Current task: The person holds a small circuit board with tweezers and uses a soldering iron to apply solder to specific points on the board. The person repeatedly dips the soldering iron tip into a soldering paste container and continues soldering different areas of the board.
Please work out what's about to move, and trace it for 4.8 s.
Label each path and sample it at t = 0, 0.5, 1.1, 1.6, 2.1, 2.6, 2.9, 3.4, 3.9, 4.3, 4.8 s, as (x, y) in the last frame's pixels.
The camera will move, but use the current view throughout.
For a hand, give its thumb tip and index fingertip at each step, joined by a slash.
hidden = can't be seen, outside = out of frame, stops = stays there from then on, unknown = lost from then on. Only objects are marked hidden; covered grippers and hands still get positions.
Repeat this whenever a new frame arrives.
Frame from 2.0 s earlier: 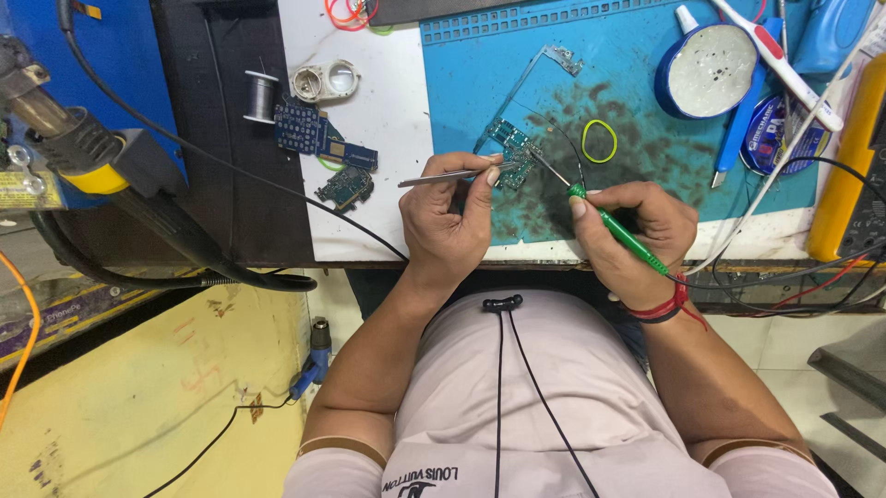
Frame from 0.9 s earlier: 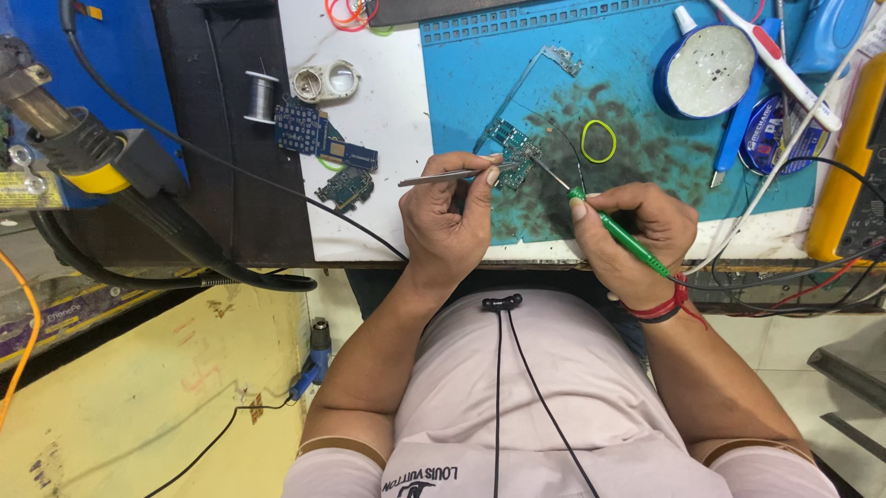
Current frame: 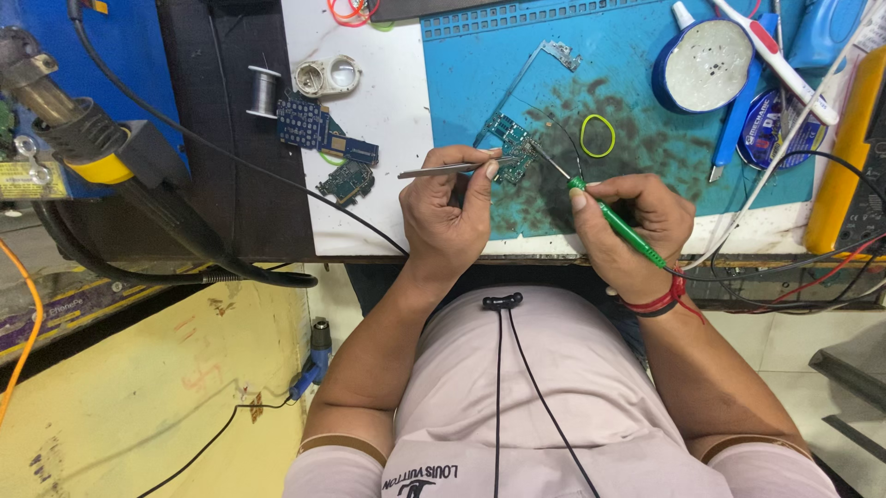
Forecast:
green soldering iron: (609, 216) (625, 205) (662, 204) (652, 208) (625, 164) (625, 164) (616, 213) (597, 224) (595, 227) stops
metal tweezers: (457, 167) (434, 170) (510, 135) (436, 176) (443, 229) (423, 231) (437, 241) (430, 167) (441, 170) stops
teal circuit board with long arm: (511, 144) (516, 152) (513, 155) (523, 179) (513, 176) (520, 152) (522, 152) (516, 146) stops
yellow-green rubber band: (597, 136) (597, 136) (597, 136) (597, 136) (601, 152) (603, 166) stops
left hand: (492, 165)/(489, 158) (457, 174)/(467, 172) (517, 174)/(491, 113) (455, 191)/(452, 196) (450, 231)/(443, 210) (448, 215)/(451, 199) (464, 223)/(451, 199) (469, 162)/(461, 153) (481, 165)/(475, 158) stops
right hand: (583, 193)/(597, 191) (600, 197)/(606, 170) (642, 211)/(657, 181) (641, 209)/(638, 180) (582, 182)/(614, 136) (583, 180)/(619, 143) (593, 201)/(603, 164) (568, 202)/(584, 203) (564, 207)/(581, 209) stops

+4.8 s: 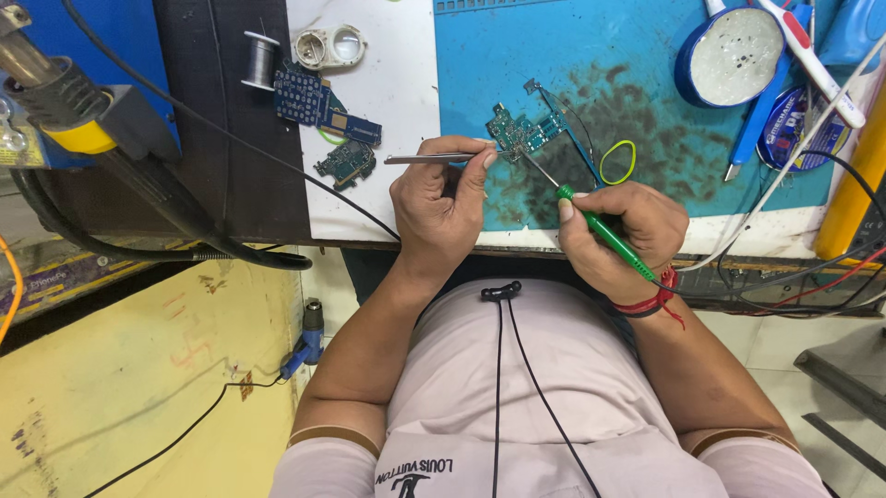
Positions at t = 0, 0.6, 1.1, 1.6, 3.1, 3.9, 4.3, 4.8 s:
green soldering iron: (597, 224) (593, 225) (590, 227) (600, 224) (788, 72) (803, 87) (631, 216) (599, 221)
metal tweezers: (446, 158) (446, 159) (445, 158) (447, 158) (661, 61) (559, 90) (434, 157) (442, 163)
round blue solder paste tin: (730, 57) (730, 57) (730, 57) (730, 57) (711, 85) (706, 80) (698, 74) (698, 74)
left hand: (489, 153)/(482, 147) (489, 154)/(484, 149) (491, 153)/(483, 147) (489, 155)/(484, 148) (705, 63)/(700, 42) (604, 94)/(600, 71) (473, 149)/(465, 142) (483, 152)/(478, 152)
right hand: (569, 201)/(584, 204) (566, 203)/(584, 204) (563, 205)/(581, 205) (574, 201)/(589, 203) (674, 119)/(781, 38) (681, 137)/(807, 48) (631, 211)/(622, 169) (571, 200)/(583, 193)

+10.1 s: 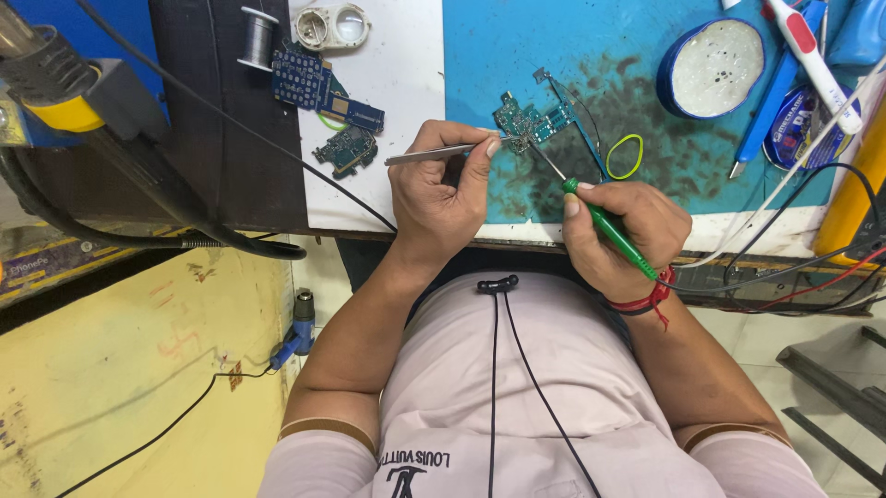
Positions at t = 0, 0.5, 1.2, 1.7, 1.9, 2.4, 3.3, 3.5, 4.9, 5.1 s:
green soldering iron: (598, 217) (596, 220) (599, 220) (599, 218) (599, 218) (596, 218) (616, 191) (600, 205) (622, 212) (617, 212)
metal tweezers: (448, 152) (448, 152) (449, 152) (447, 152) (448, 152) (447, 152) (432, 158) (432, 159) (445, 147) (447, 146)
teal circuit board with long arm: (530, 126) (531, 126) (532, 126) (532, 127) (532, 127) (532, 126) (533, 137) (529, 145) (540, 138) (541, 138)
left hand: (491, 140)/(486, 138) (493, 141)/(488, 141) (492, 141)/(487, 139) (492, 140)/(487, 140) (491, 140)/(486, 140) (492, 140)/(487, 138) (479, 143)/(468, 141) (476, 147)/(466, 142) (490, 132)/(482, 133) (491, 133)/(483, 137)
right hand: (572, 198)/(584, 192) (572, 195)/(584, 192) (573, 199)/(585, 194) (575, 196)/(584, 194) (573, 197)/(585, 194) (573, 196)/(586, 191) (561, 204)/(607, 157) (551, 220)/(589, 176) (603, 190)/(605, 170) (584, 184)/(602, 180)

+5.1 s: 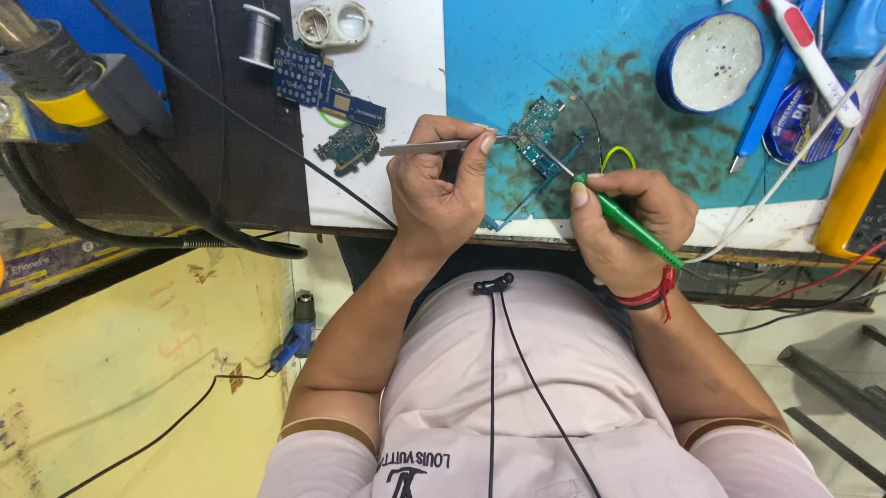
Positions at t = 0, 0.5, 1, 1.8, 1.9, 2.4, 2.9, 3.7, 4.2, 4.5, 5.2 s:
green soldering iron: (613, 210) (597, 209) stops

